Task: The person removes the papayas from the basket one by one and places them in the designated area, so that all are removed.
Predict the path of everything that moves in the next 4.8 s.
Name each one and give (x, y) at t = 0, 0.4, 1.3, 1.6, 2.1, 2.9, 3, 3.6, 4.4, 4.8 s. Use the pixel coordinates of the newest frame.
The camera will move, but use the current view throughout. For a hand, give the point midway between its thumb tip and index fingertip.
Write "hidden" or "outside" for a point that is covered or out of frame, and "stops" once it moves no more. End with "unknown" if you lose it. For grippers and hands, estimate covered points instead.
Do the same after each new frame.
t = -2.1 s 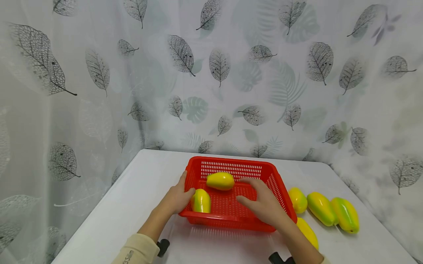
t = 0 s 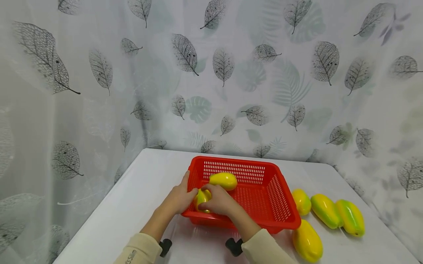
yellow-green papaya: (203, 200) (203, 198) (218, 193) (224, 191) (234, 190) (254, 191) (256, 191) (271, 192) (291, 196) (307, 203)
right hand: (202, 200) (202, 199) (215, 190) (222, 187) (231, 185) (252, 186) (253, 186) (270, 187) (291, 189) (308, 193)

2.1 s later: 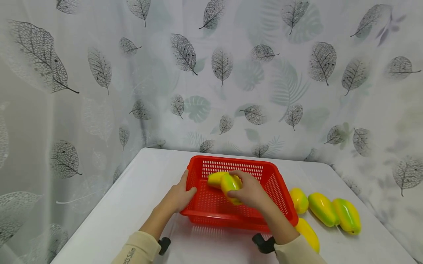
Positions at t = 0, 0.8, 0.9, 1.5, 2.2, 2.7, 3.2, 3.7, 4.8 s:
yellow-green papaya: (232, 188) (253, 190) (254, 190) (269, 191) (290, 195) (305, 201) (318, 212) (325, 225) (328, 240)
right hand: (230, 184) (250, 185) (251, 185) (268, 186) (289, 187) (305, 192) (317, 202) (323, 215) (325, 232)

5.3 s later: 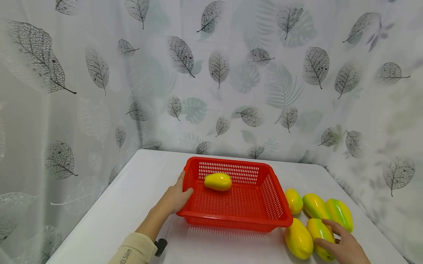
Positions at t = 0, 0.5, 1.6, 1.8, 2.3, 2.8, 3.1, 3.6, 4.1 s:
right hand: (320, 233) (320, 227) (285, 186) (275, 183) (252, 177) (234, 169) (228, 168) (225, 168) (220, 170)

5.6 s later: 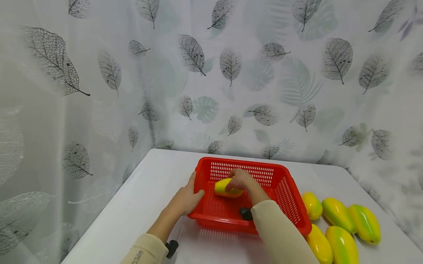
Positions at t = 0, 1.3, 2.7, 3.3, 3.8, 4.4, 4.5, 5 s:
yellow papaya: (228, 188) (230, 174) (250, 175) (264, 177) (278, 181) (291, 186) (293, 188) (311, 195)
right hand: (229, 185) (234, 171) (253, 170) (267, 171) (281, 175) (297, 179) (299, 180) (317, 187)

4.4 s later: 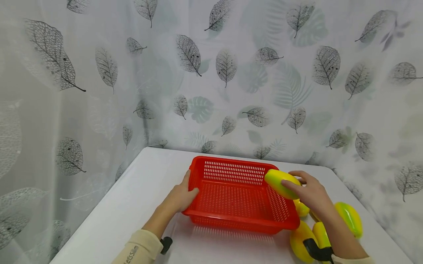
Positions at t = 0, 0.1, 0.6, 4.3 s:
yellow papaya: (283, 184) (285, 185) (301, 193) (352, 252)
right hand: (288, 177) (290, 178) (307, 185) (352, 228)

